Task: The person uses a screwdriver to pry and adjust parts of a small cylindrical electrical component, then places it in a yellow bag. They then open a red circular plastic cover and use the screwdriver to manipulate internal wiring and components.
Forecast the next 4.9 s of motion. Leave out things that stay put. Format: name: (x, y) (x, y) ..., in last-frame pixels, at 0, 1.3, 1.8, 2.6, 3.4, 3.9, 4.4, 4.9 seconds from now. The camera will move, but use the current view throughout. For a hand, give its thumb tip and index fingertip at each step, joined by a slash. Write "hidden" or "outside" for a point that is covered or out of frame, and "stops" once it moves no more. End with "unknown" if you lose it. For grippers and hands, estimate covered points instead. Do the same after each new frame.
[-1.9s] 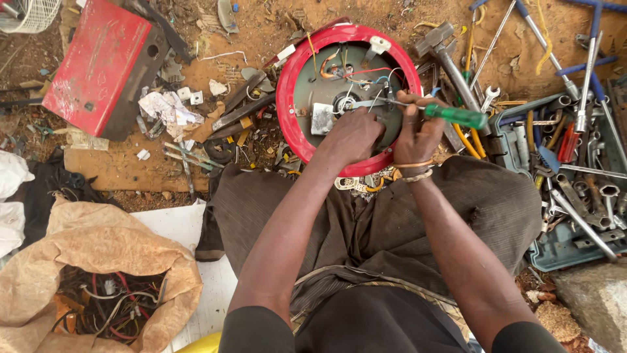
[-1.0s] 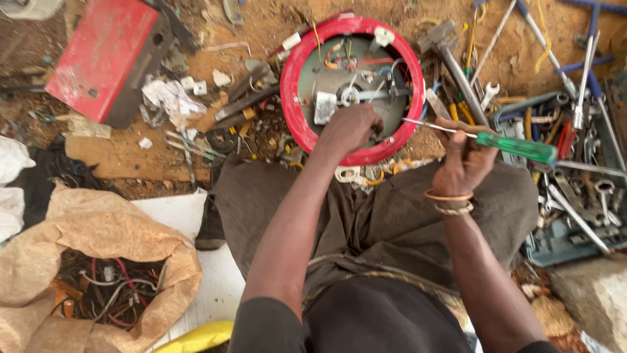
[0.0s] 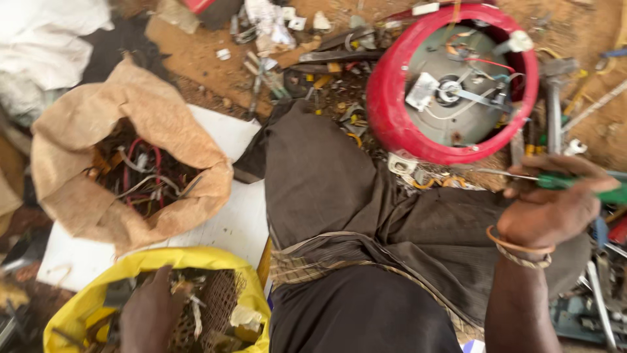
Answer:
green-handled screwdriver: (545, 180) (558, 101) (577, 52) (582, 55) (565, 12) (567, 14) outside (549, 2)
left hand: (189, 286)/(168, 264) (428, 39)/(419, 7) (427, 42)/(416, 10) (427, 42)/(415, 11) (423, 42)/(414, 7) (419, 48)/(416, 7) stops
right hand: (601, 187)/(555, 167) (538, 111)/(565, 103) (588, 41)/(610, 45) (580, 53)/(610, 47) outside outside outside/(609, 0) outside

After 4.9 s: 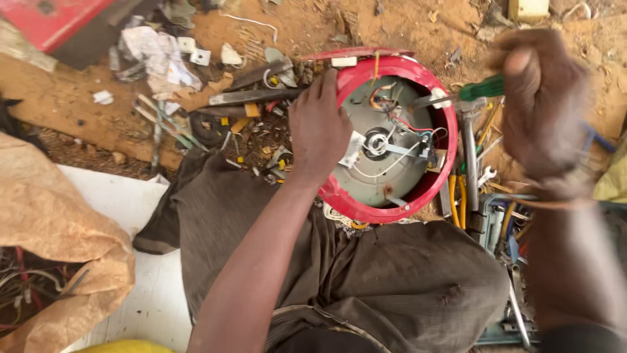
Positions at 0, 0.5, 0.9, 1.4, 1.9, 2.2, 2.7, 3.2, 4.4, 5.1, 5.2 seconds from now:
green-handled screwdriver: (468, 92) (484, 110) (485, 105) (489, 113) (485, 105) (486, 105) (489, 90) (506, 141) (472, 146) stops
left hand: (340, 111)/(330, 71) (340, 113)/(329, 75) (339, 111)/(329, 72) (339, 109)/(330, 72) (338, 108)/(329, 71) (337, 108)/(329, 70) (338, 109)/(328, 70) (347, 103)/(335, 66) (420, 107)/(421, 111) (419, 113)/(415, 108) (420, 113)/(415, 108)
right hand: (508, 68)/(517, 74) (505, 114)/(502, 104) (504, 115)/(538, 100) (450, 99)/(476, 88) (453, 103)/(483, 84) (443, 104)/(457, 94) (442, 109)/(456, 97) (493, 139)/(493, 143) (460, 141)/(467, 154) stops

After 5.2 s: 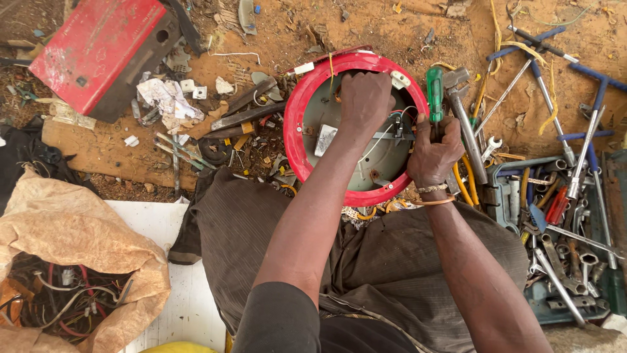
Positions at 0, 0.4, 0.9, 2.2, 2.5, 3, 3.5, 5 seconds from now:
green-handled screwdriver: (436, 117) (436, 115) (444, 117) (309, 112) (310, 114) (318, 117) (318, 118) (298, 126)
round red appliance housing with wiring: (358, 128) (357, 130) (354, 128) (340, 131) (341, 131) (340, 132) (339, 131) (334, 129)
left hand: (386, 98)/(380, 94) (332, 156)/(327, 149) outside (316, 131)/(319, 120) stops
right hand: (422, 114)/(432, 128) (421, 117)/(432, 131) (431, 114)/(439, 123) (301, 115)/(322, 83) (301, 118)/(321, 87) (304, 117)/(332, 89) (303, 121)/(331, 93) (345, 88)/(319, 111)

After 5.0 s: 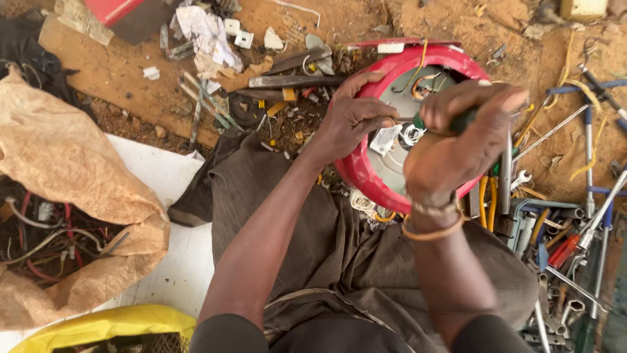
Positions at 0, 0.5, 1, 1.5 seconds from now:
left hand: (393, 126)/(397, 111) (383, 75)/(382, 58) stops
right hand: (520, 93)/(458, 110) (477, 93)/(445, 119) (443, 128)/(482, 105) (439, 152)/(429, 125)

